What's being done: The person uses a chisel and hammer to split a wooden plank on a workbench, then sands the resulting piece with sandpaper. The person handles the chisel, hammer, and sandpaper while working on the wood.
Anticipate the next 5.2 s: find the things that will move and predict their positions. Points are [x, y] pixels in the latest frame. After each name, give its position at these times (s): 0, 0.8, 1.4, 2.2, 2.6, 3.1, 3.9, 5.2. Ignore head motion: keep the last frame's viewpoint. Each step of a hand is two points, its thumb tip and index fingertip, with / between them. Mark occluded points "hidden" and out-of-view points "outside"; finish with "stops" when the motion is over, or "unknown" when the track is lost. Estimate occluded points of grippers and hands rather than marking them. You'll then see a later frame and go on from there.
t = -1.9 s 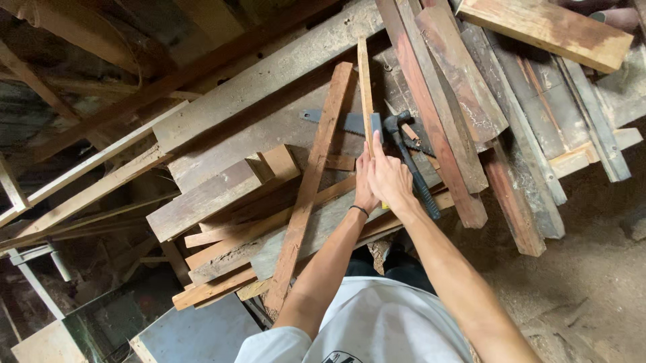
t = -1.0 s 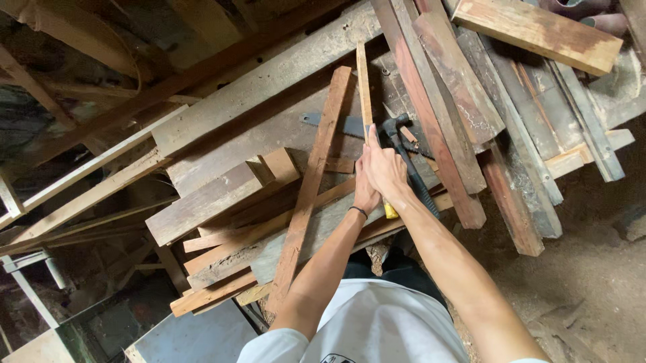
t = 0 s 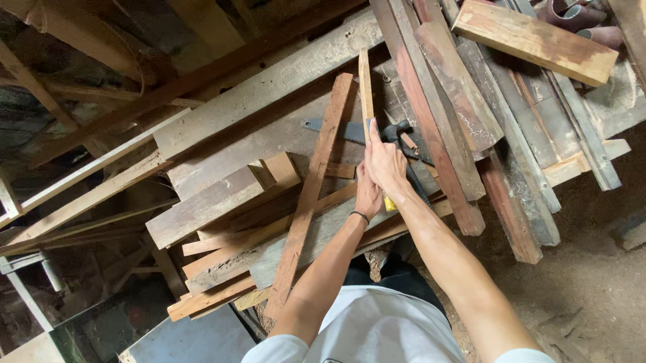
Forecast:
yellow-handled flat chisel or file: [378, 159] [378, 135] [376, 113] [380, 132] [388, 140] [389, 151] [378, 169] [373, 150]
right hand: [367, 143]/[375, 116] [366, 118]/[374, 94] [364, 97]/[368, 72] [368, 116]/[375, 92] [380, 158]/[393, 119] [384, 168]/[389, 143] [377, 186]/[385, 161] [367, 172]/[374, 148]

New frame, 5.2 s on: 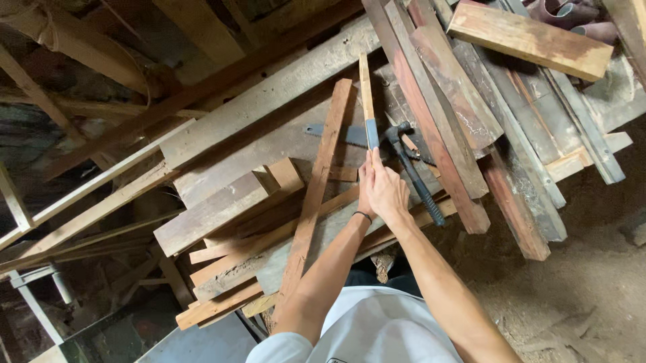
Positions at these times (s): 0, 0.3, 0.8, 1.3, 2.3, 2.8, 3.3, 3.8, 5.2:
short pale wooden plank: [368, 116] [366, 114] [367, 116] [366, 115] [360, 132] [357, 133] [369, 135] [412, 133] [412, 133]
yellow-handled flat chisel or file: [374, 147] [374, 147] [375, 149] [375, 157] [360, 138] [362, 142] [409, 156] [475, 150] [475, 150]
curled maroon sandpaper: [570, 16] [570, 16] [570, 16] [570, 16] [570, 16] [570, 16] [570, 16] [570, 16] outside
left hand: [377, 167]/[368, 149] [384, 173]/[369, 151] [382, 171]/[367, 151] [379, 166]/[368, 148] [352, 175]/[347, 165] [350, 178]/[339, 160] [362, 175]/[360, 158] [435, 111]/[436, 94] outside
right hand: [370, 170]/[376, 147] [371, 168]/[377, 145] [372, 166]/[378, 142] [370, 169]/[377, 145] [360, 155]/[363, 137] [364, 166]/[367, 146] [397, 174]/[407, 161] [520, 117]/[521, 108] outside

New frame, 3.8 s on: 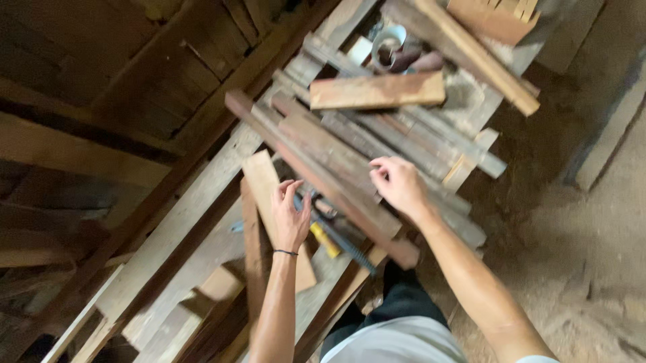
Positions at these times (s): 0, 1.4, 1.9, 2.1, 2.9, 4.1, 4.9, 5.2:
curled maroon sandpaper: [400, 52] [378, 40] [299, 141] [291, 151] [279, 165] [266, 168] [277, 182] [274, 195]
left hand: [309, 194]/[302, 182] [354, 38]/[349, 23] [247, 180]/[231, 159] [284, 204]/[231, 173] [256, 186]/[248, 159] [222, 184]/[213, 166] [260, 206]/[254, 179] [238, 199]/[256, 182]
right hand: [374, 171]/[373, 163] [415, 16]/outside [331, 146]/[334, 95] [302, 152]/[293, 104] [241, 189]/[221, 145] [292, 196]/[289, 167] [270, 181]/[261, 163] [297, 232]/[257, 168]

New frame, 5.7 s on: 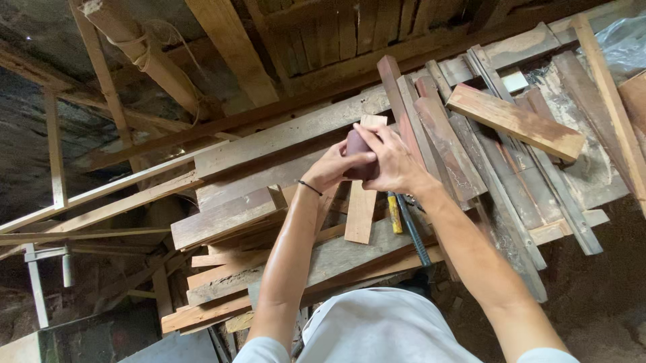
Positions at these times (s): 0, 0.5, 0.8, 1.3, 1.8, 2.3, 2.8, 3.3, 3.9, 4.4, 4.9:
curled maroon sandpaper: [360, 154] [357, 158] [358, 157] [362, 161] [356, 164] [352, 177] [365, 171] [356, 176] [364, 182] [374, 185] [369, 190]
left hand: [366, 156]/[365, 141] [363, 151]/[367, 145] [345, 144]/[357, 145] [352, 147]/[367, 151] [362, 157]/[374, 155] [356, 186]/[376, 170] [358, 194]/[366, 165] [363, 192]/[374, 174] [359, 202]/[376, 185] [368, 202]/[375, 175] [373, 205]/[368, 183]
right hand: [365, 185]/[359, 123] [354, 192]/[352, 121] [379, 142]/[387, 120] [359, 194]/[374, 122] [362, 197]/[356, 126] [385, 153]/[358, 124] [376, 150]/[358, 131] [388, 150]/[365, 127] [380, 168]/[384, 194] [385, 166]/[362, 173] [365, 192]/[366, 184]

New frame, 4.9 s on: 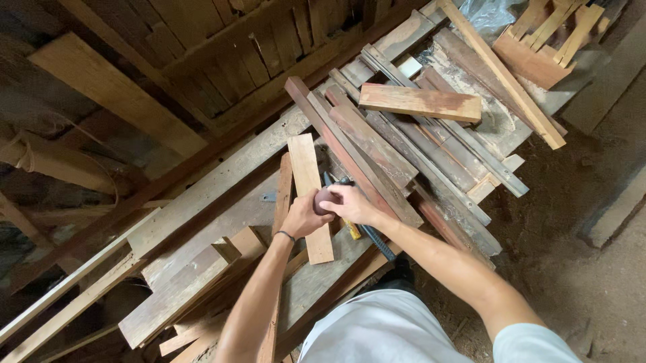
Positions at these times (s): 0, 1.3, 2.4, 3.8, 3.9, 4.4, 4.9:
short pale wooden plank: [309, 188] [308, 167] [322, 175] [282, 186] [283, 186] [281, 203] [280, 198]
curled maroon sandpaper: [325, 202] [329, 207] [324, 180] [301, 220] [303, 226] [297, 199] [299, 213]
left hand: [333, 215]/[322, 195] [352, 234]/[317, 221] [350, 238]/[320, 236] [325, 251]/[295, 253] [326, 251]/[295, 254] [325, 252]/[293, 256] [323, 262]/[297, 269]
right hand: [322, 205]/[321, 197] [329, 216]/[323, 193] [325, 191]/[313, 172] [312, 223]/[299, 219] [311, 233]/[294, 221] [300, 207]/[289, 196] [302, 222]/[290, 205]

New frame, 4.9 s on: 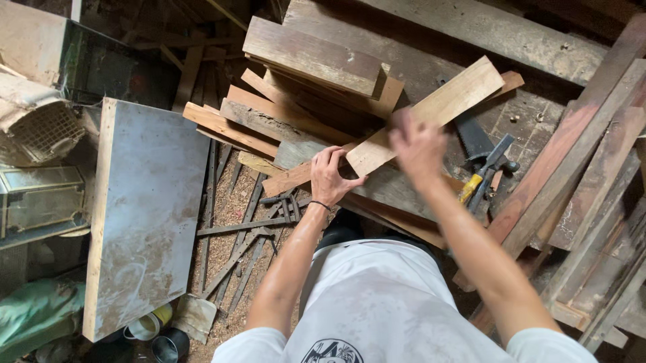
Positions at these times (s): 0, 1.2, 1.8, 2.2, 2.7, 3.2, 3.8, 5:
short pale wooden plank: [426, 115] [419, 121] [414, 122] [420, 118] [423, 118] [419, 118] [419, 120] [421, 113]
curled maroon sandpaper: [403, 124] [484, 66] [472, 82] [398, 131] [373, 151] [494, 67] [447, 93] [408, 107]
right hand: [394, 132]/[409, 108] [473, 75]/[493, 47] [456, 94]/[471, 75] [392, 142]/[392, 128] [367, 170]/[359, 149] [481, 82]/[497, 55] [435, 105]/[440, 92] [412, 116]/[406, 95]

